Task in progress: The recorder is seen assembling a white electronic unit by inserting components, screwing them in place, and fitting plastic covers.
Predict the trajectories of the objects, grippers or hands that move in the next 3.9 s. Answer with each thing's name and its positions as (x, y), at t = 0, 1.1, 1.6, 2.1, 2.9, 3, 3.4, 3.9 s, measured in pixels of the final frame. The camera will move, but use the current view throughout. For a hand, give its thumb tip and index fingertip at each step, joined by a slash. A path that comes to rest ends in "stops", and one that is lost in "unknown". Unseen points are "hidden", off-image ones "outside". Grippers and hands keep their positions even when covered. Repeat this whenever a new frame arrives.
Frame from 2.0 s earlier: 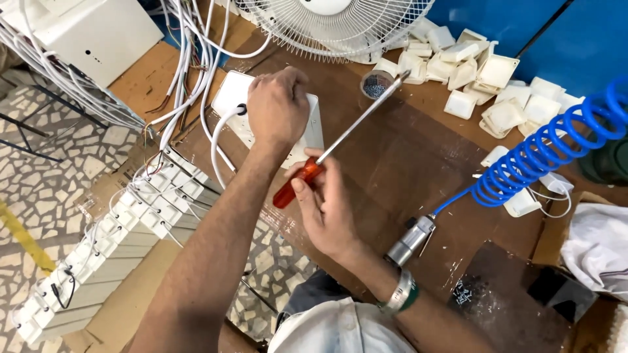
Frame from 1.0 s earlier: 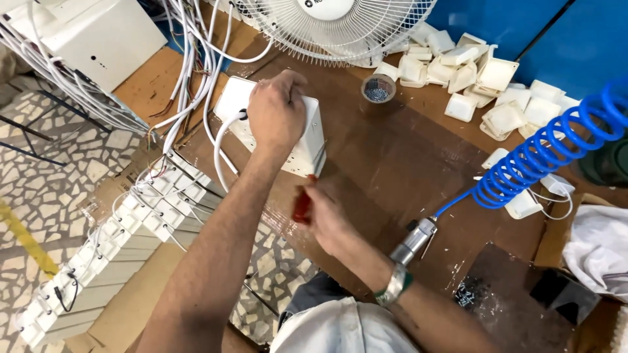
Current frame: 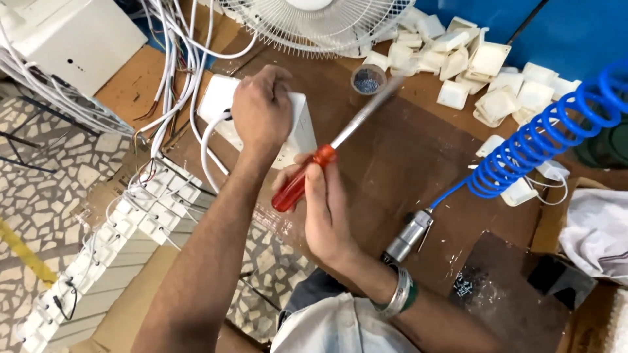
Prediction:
red-handled screwdriver: (325, 156) (301, 184) (300, 184) (348, 187) (354, 191) (350, 196) (359, 166) hidden
white electronic unit with cable: (263, 120) (273, 120) (278, 124) (276, 136) (280, 135) (281, 133) (280, 127) (269, 123)
left hand: (275, 88)/(288, 81) (282, 86)/(299, 79) (283, 88)/(301, 79) (310, 153)/(308, 99) (306, 159)/(312, 101) (310, 155)/(313, 100) (291, 145)/(308, 105) (281, 147)/(295, 103)
right hand: (312, 167)/(291, 165) (299, 193)/(282, 201) (298, 189)/(280, 202) (346, 192)/(327, 203) (352, 198)/(340, 215) (348, 204)/(340, 214) (354, 192)/(359, 178) (323, 146)/(322, 139)

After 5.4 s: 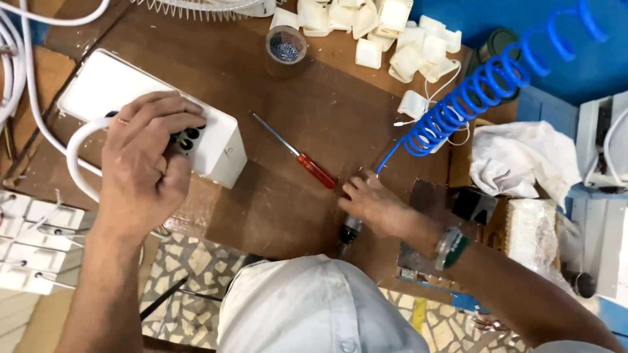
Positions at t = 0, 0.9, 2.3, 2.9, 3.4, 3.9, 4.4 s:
white electronic unit with cable: (157, 118) (146, 131) stops
silver pneumatic screwdriver with blue coiled hose: (356, 211) (320, 197) (316, 208) (318, 209) (313, 205) (316, 205) (330, 205)
left hand: (177, 158)/(201, 124) (302, 176)/(307, 165) (283, 173)/(299, 163) (285, 174)/(300, 163) (278, 157)/(290, 151) (277, 159)/(290, 148) (293, 168)/(302, 157)
right hand: (372, 218)/(351, 207) (325, 216)/(318, 213) (334, 197)/(314, 219) (340, 195)/(311, 212) (327, 186)/(314, 212) (334, 190)/(317, 219) (331, 237)/(339, 200)

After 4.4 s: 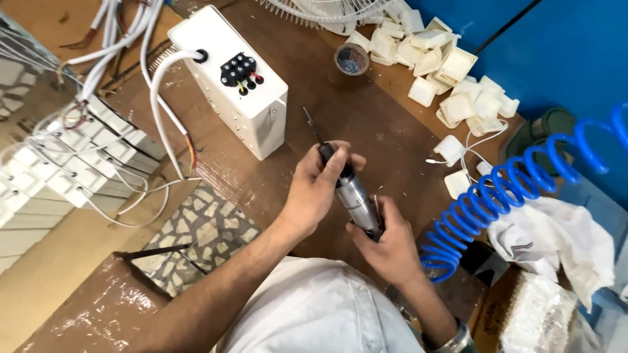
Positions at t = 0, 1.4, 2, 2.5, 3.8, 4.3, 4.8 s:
silver pneumatic screwdriver with blue coiled hose: (355, 199) (340, 196) (321, 222) (315, 204) (320, 191) stops
left hand: (339, 150)/(348, 147) (327, 218)/(325, 237) (299, 199)/(302, 189) (297, 161)/(312, 159) (294, 146)/(311, 144) stops
right hand: (345, 231)/(362, 202) (349, 171)/(333, 203) (335, 217)/(319, 200) (331, 207)/(322, 186) (337, 193)/(325, 175) (336, 189)/(327, 173) (339, 193)/(327, 176)

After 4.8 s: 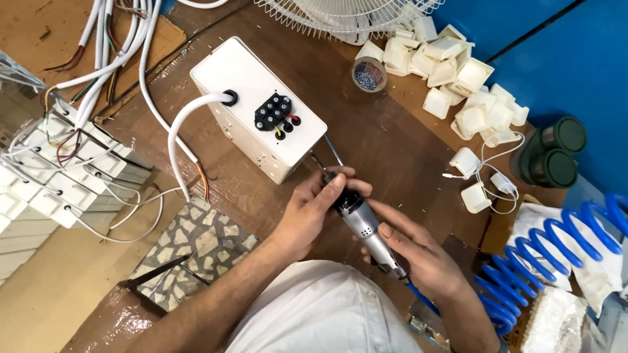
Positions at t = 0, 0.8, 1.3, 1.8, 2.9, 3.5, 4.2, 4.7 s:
left hand: (337, 180)/(352, 174) (338, 180)/(352, 174) (338, 179)/(353, 173) (337, 177)/(353, 171) (304, 152)/(314, 141) stops
right hand: (384, 231)/(365, 206) (385, 231)/(365, 205) (381, 232)/(364, 204) (382, 229)/(365, 203) (380, 226)/(362, 197) (385, 229)/(368, 201) (391, 223)/(371, 196) (389, 219)/(369, 192)

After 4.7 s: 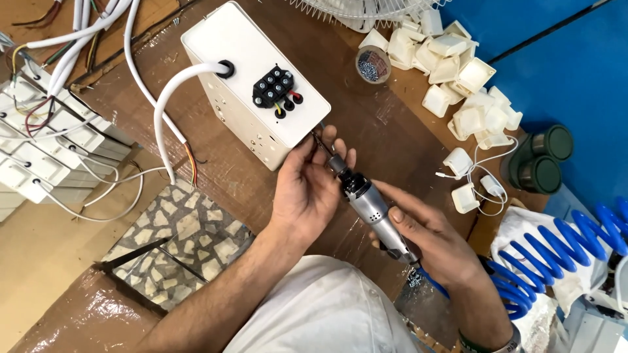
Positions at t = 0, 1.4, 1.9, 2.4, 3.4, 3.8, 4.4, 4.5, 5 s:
white electronic unit with cable: (255, 82) (255, 82) (255, 82) (255, 82) (255, 82) (255, 82) (255, 82) (255, 82) (269, 130)
silver pneumatic screwdriver with blue coiled hose: (374, 212) hidden hidden (364, 209) (397, 226) stops
small metal screw: (315, 135) hidden hidden hidden (304, 237) (315, 234) (334, 219) (336, 213) hidden
left hand: (308, 143)/(320, 128) (340, 176)/(341, 155) unknown

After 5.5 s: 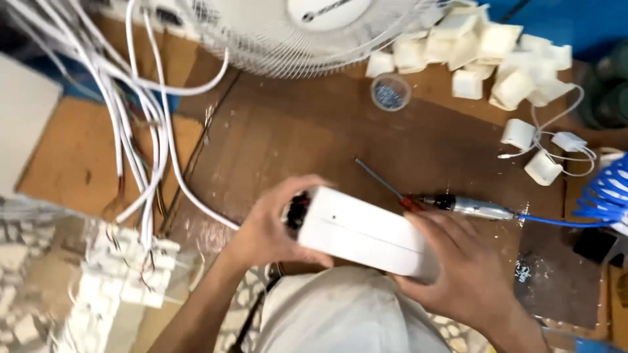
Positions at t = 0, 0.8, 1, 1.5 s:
white electronic unit with cable: (365, 233) (375, 243) stops
left hand: (332, 265)/(326, 185) (350, 240)/(338, 192) (341, 220)/(338, 195) (330, 214)/(336, 198)
right hand: (396, 272)/(409, 215) (372, 271)/(380, 213) (371, 268)/(380, 214) (378, 264)/(392, 223)

